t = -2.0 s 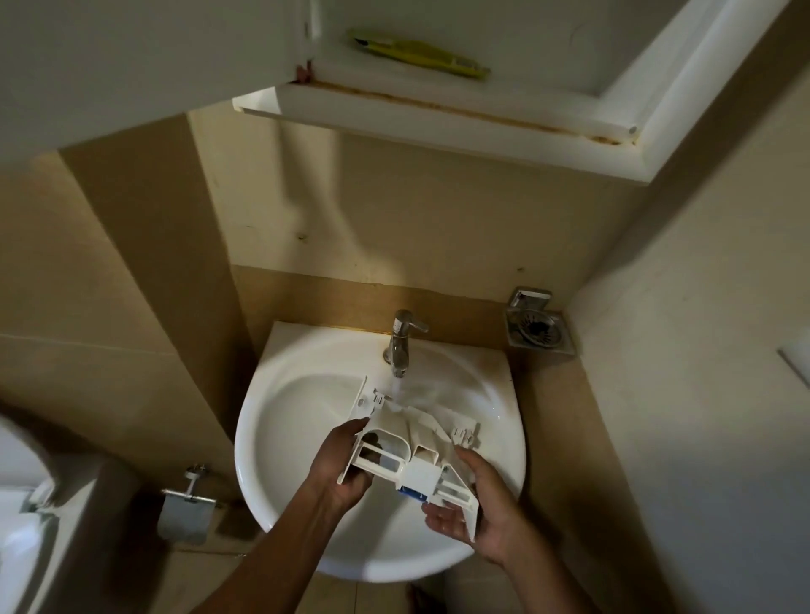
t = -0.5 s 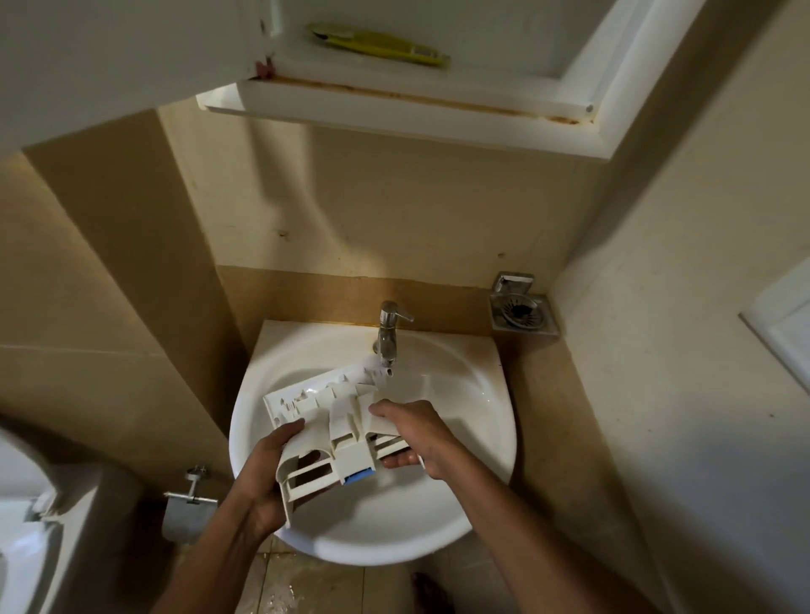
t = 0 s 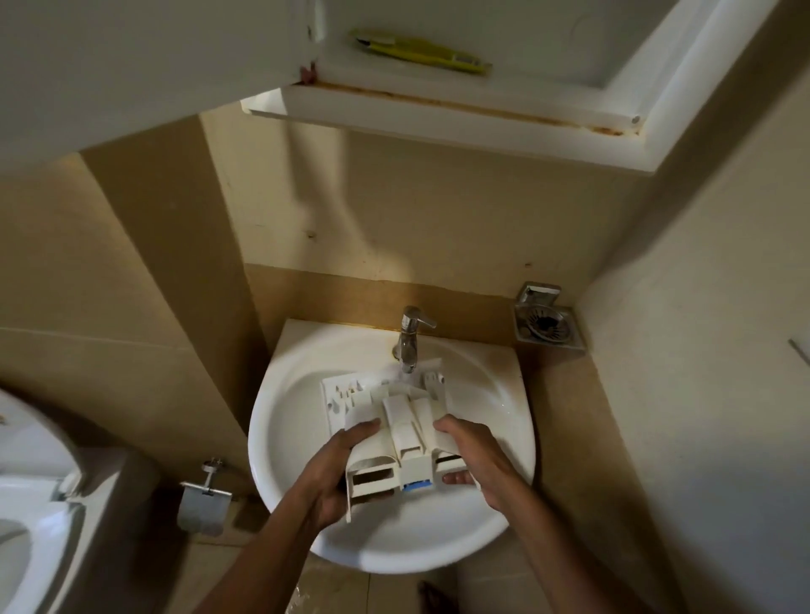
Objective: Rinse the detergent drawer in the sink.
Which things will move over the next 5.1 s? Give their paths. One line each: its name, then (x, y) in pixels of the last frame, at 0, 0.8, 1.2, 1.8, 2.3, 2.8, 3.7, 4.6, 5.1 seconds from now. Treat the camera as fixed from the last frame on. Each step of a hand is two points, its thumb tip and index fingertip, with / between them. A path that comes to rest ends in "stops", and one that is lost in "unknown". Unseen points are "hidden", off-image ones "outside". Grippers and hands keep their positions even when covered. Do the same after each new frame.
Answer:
white detergent drawer with blue insert: (400, 432) (400, 430) (410, 447) (427, 425) (386, 464) (415, 423) (486, 392) (419, 509) (501, 370)
left hand: (382, 426)/(390, 437) (383, 430)/(378, 424) (391, 452)/(404, 460) (402, 431)/(425, 445) (371, 445)/(396, 452) (355, 429)/(391, 427) (387, 366)/(393, 426) (350, 487)/(352, 490) (376, 360)/(384, 409)
right hand: (436, 424)/(429, 433) (409, 352)/(407, 348) (437, 431)/(434, 443) (390, 419)/(427, 382) (353, 449)/(371, 455) (469, 395)/(463, 394) (586, 371)/(584, 323) (479, 515)/(470, 487) (608, 362)/(625, 301)

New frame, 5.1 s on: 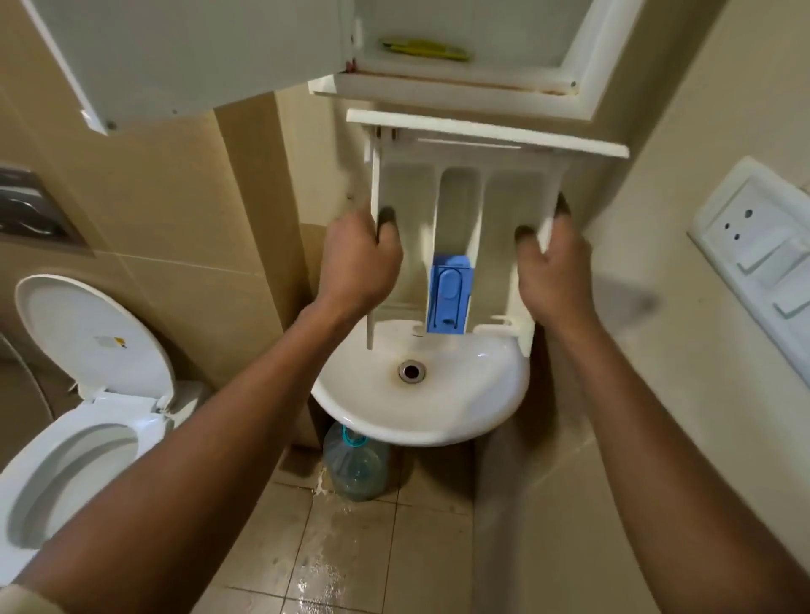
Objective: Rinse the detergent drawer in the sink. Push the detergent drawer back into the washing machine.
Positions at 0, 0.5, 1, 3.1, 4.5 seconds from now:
white detergent drawer with blue insert: (458, 228) (412, 386) (473, 308) (439, 310) (317, 467)
left hand: (382, 213)/(386, 240) (367, 382)/(359, 387) (435, 325)/(405, 280) (391, 305)/(399, 321) (256, 480)/(264, 491)
right hand: (528, 226)/(543, 191) (461, 376)/(454, 370) (418, 281)/(406, 292) (489, 300)/(478, 288) (361, 434)/(366, 447)

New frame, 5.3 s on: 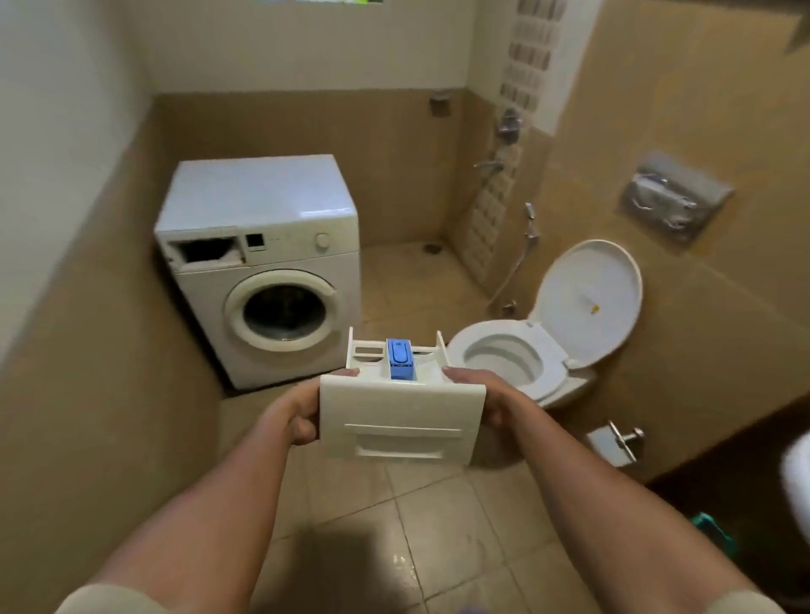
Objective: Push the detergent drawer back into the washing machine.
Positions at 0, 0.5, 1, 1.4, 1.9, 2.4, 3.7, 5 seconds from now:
white detergent drawer with blue insert: (401, 392) (248, 322) (213, 269) (201, 264) (204, 262) (202, 262) (208, 263) (200, 240)
left hand: (361, 380)/(365, 396) (199, 322)/(216, 338) (172, 265)/(184, 276) (164, 257)/(176, 269) (171, 258)/(178, 268) (169, 261)/(177, 269) (153, 266)/(159, 287) (175, 230)/(187, 246)
right hand: (445, 374)/(439, 388) (287, 290)/(278, 307) (247, 261)/(248, 262) (231, 260)/(235, 262) (235, 259)/(237, 261) (233, 258)/(235, 258) (234, 252)/(240, 254) (218, 229)/(214, 241)

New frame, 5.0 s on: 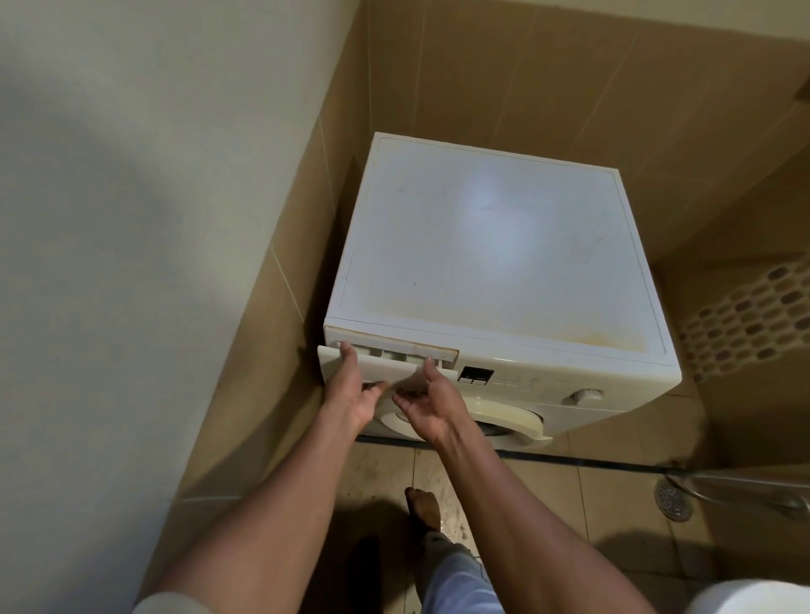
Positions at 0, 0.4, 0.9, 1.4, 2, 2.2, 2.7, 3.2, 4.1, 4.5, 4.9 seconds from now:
white detergent drawer with blue insert: (387, 367) (389, 354) (392, 353) (386, 389) (382, 398) (386, 376) (391, 351) (387, 379) (386, 384) (390, 357) (390, 351)
left hand: (353, 343)/(360, 359) (369, 329)/(367, 337) (389, 332)/(391, 348) (378, 394)/(379, 399) (374, 411)/(373, 413) (381, 373)/(380, 380) (389, 335)/(390, 345) (382, 377)/(379, 381) (378, 386)/(377, 390) (385, 340)/(386, 349) (387, 330)/(384, 350)
right hand: (423, 359)/(409, 373) (419, 349)/(404, 358) (421, 335)/(403, 357) (411, 400)/(395, 412) (408, 416)/(399, 427) (414, 380)/(396, 398) (416, 340)/(403, 365) (414, 383)/(397, 399) (415, 393)/(394, 406) (416, 348)/(400, 362) (417, 336)/(406, 367)

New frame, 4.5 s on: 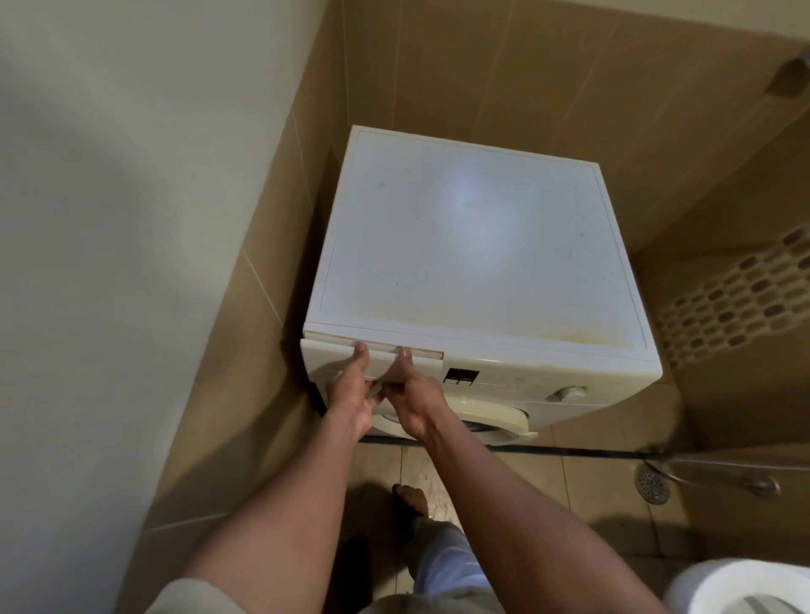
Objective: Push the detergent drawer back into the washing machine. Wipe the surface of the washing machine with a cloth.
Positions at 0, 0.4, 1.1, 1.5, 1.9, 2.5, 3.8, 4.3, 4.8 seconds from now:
teal plastic basket: hidden hidden hidden hidden hidden hidden hidden outside (559, 203)
left hand: (368, 345)/(369, 353) (370, 336)/(367, 355) (601, 390)/(603, 359) outside unknown
right hand: (400, 353)/(384, 367) (401, 340)/(390, 372) (672, 393)/(672, 412) unknown

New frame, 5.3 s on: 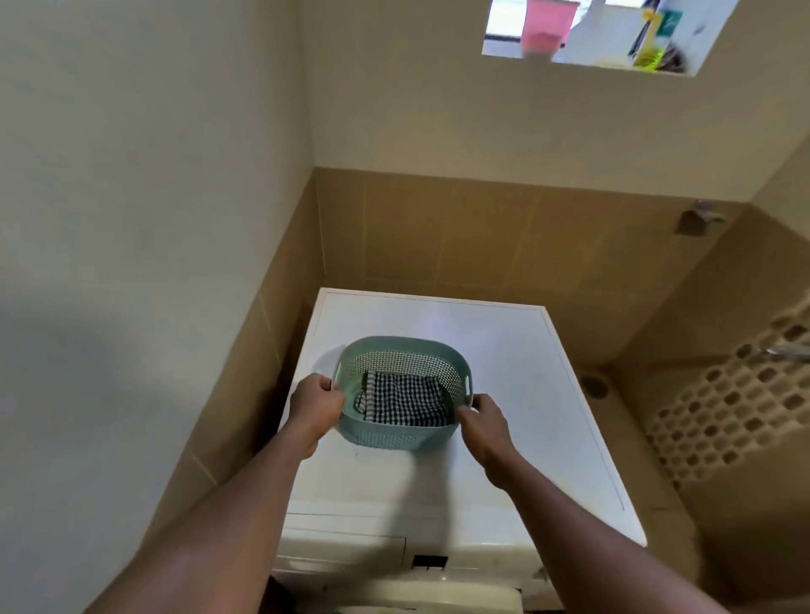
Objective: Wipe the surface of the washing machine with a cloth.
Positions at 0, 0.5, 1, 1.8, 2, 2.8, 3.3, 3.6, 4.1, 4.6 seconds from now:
black and white checkered cloth: (404, 399) (404, 399) (403, 409) (545, 301) (565, 303) (552, 421) (537, 389) (575, 459) (537, 514) (341, 525)
left hand: (339, 400)/(339, 399) (370, 383)/(372, 363) (378, 394)/(390, 385) (548, 273)/(543, 271) (538, 302)/(550, 299) (543, 412)/(532, 410) (554, 433)/(524, 425) (573, 458)/(540, 449) (521, 579)/(501, 533) (363, 610)/(337, 567)
right hand: (461, 410)/(460, 405) (424, 393)/(416, 384) (396, 381)/(400, 377) (563, 304)/(560, 304) (578, 304)/(567, 305) (538, 451)/(521, 410) (526, 406)/(520, 374) (570, 496)/(550, 449) (516, 547)/(515, 489) (337, 570)/(317, 515)

